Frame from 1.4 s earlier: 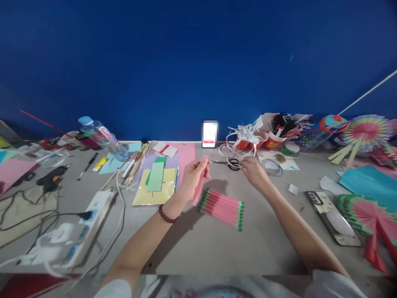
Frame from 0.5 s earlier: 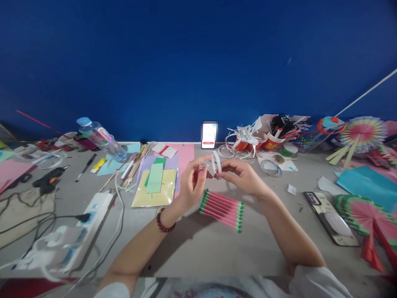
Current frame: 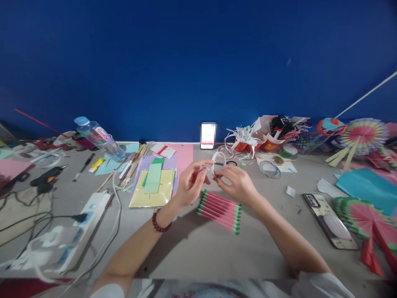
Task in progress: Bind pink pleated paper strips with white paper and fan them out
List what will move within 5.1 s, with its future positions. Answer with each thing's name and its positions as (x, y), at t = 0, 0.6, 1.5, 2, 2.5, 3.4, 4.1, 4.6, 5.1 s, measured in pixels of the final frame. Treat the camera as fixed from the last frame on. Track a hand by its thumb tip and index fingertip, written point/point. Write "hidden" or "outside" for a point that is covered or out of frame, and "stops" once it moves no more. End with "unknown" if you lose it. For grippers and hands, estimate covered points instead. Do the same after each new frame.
pink pleated paper strip with green ends: (194, 178) (197, 178) (199, 179) (198, 182) (198, 190) (202, 188) (197, 162) (201, 166) (204, 166)
white tape roll: (218, 164) (223, 162) (221, 162) (222, 161) (222, 162) (222, 160) (236, 166) (211, 178) (215, 180)
left hand: (205, 171)/(210, 168) (207, 173)/(212, 169) (208, 174)/(211, 174) (209, 172)/(213, 174) (209, 169)/(213, 176) (211, 171)/(213, 178) (191, 155)/(190, 154) (199, 161)/(199, 162) (199, 163)/(205, 163)
right hand: (217, 177)/(215, 179) (219, 175)/(216, 176) (221, 175)/(215, 176) (221, 173)/(216, 173) (222, 171)/(217, 162) (221, 170)/(220, 161) (227, 168)/(231, 171) (204, 179)/(209, 181) (208, 171)/(215, 176)

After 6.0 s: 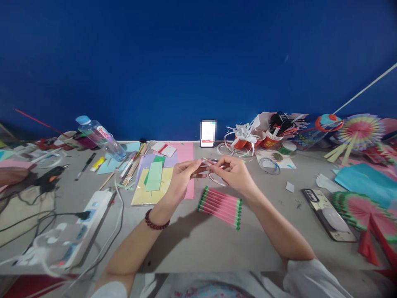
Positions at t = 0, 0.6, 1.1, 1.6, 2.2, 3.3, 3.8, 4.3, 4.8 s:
right hand: (210, 166)/(218, 173) (211, 164)/(219, 173) (208, 167)/(215, 173) (208, 166)/(211, 171) (208, 165)/(211, 169) (211, 167)/(210, 171) stops

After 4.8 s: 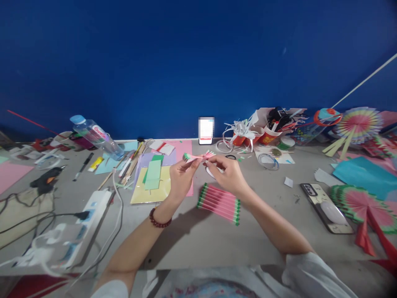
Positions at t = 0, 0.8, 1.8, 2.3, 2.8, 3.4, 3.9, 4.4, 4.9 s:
pink pleated paper strip with green ends: (198, 158) (197, 159) (196, 160) (196, 160) (194, 161) (195, 159) (190, 155) (190, 154) (193, 150)
left hand: (202, 160)/(203, 157) (194, 156)/(198, 156) (202, 162)/(202, 160) (202, 161)/(201, 157) (202, 161)/(203, 160) (203, 162)/(203, 162) (197, 158)/(197, 160) (198, 157)/(197, 162) (204, 160)/(203, 152)

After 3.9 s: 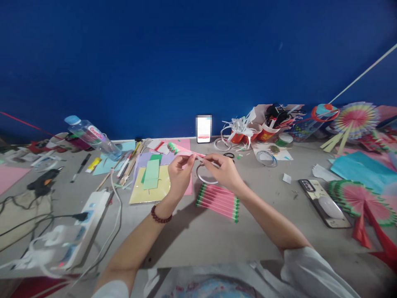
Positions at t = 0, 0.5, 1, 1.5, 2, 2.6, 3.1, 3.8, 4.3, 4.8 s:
pink pleated paper strip with green ends: (188, 153) (188, 153) (190, 148) (189, 148) (187, 152) (186, 153) (184, 159) (182, 158) (182, 157) (179, 154)
white tape roll: (208, 173) (209, 168) (213, 171) (212, 172) (211, 167) (211, 165) (210, 166) (212, 166) (213, 166) (215, 164)
left hand: (195, 156)/(194, 158) (195, 155)/(195, 160) (201, 158)/(200, 150) (202, 160)/(200, 150) (196, 154)/(200, 156) (192, 154)/(197, 153) (201, 159)/(201, 154) (196, 156)/(197, 150) (194, 155)/(196, 152) (190, 152)/(192, 149)
right hand: (205, 161)/(201, 164) (205, 161)/(202, 165) (208, 159)/(205, 163) (206, 161)/(203, 165) (205, 162)/(202, 166) (203, 158)/(208, 168) (206, 160)/(203, 165) (207, 159)/(204, 164) (207, 159)/(206, 167) (210, 157)/(207, 162)

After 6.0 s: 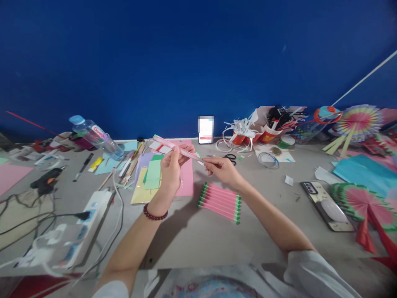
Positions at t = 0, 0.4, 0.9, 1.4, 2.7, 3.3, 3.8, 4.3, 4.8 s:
pink pleated paper strip with green ends: (177, 149) (176, 150) (175, 152) (175, 152) (183, 149) (194, 159) (188, 170) (174, 176) (172, 176)
white tape roll: (211, 167) (210, 168) (211, 168) (211, 168) (209, 164) (217, 158) (216, 151) (213, 160) (210, 157)
left hand: (178, 146)/(188, 147) (170, 144)/(176, 141) (161, 142)/(170, 141) (159, 141)/(170, 141) (171, 142)/(170, 136) (188, 167)/(190, 164) (200, 165)/(203, 165) (203, 166)/(204, 163) (201, 167)/(202, 168)
right hand: (205, 164)/(199, 162) (204, 168)/(198, 168) (204, 168)/(198, 168) (205, 168)/(200, 169) (209, 161)/(205, 156) (213, 160)/(206, 156) (212, 161)/(206, 156) (210, 161)/(209, 158) (208, 164)/(204, 159)

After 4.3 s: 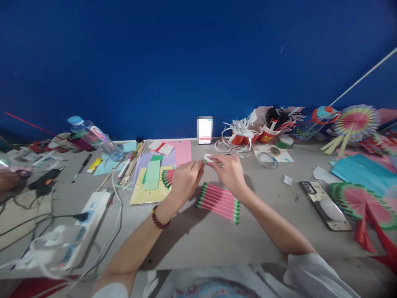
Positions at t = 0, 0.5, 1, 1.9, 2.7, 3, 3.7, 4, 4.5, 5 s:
pink pleated paper strip with green ends: (172, 176) (171, 177) (171, 176) (171, 181) (172, 174) (172, 173) (206, 180) (204, 180) (205, 173) (204, 170)
white tape roll: (212, 160) (209, 158) (206, 159) (208, 159) (210, 158) (210, 158) (241, 151) (243, 156) (244, 155) (246, 154)
left hand: (202, 167)/(203, 163) (200, 167)/(201, 169) (201, 169)/(199, 174) (204, 169)/(201, 175) (201, 170)/(202, 172) (200, 168)/(201, 172) (212, 173)/(217, 179) (210, 171)/(213, 177) (210, 166)/(214, 169) (211, 165)/(212, 171)
right hand: (208, 161)/(208, 159) (207, 164)/(203, 160) (206, 167)/(204, 165) (210, 166)/(204, 169) (212, 166)/(207, 169) (210, 166)/(206, 169) (236, 149)/(238, 153) (239, 153)/(240, 157) (232, 153)/(234, 157) (209, 163)/(207, 166)

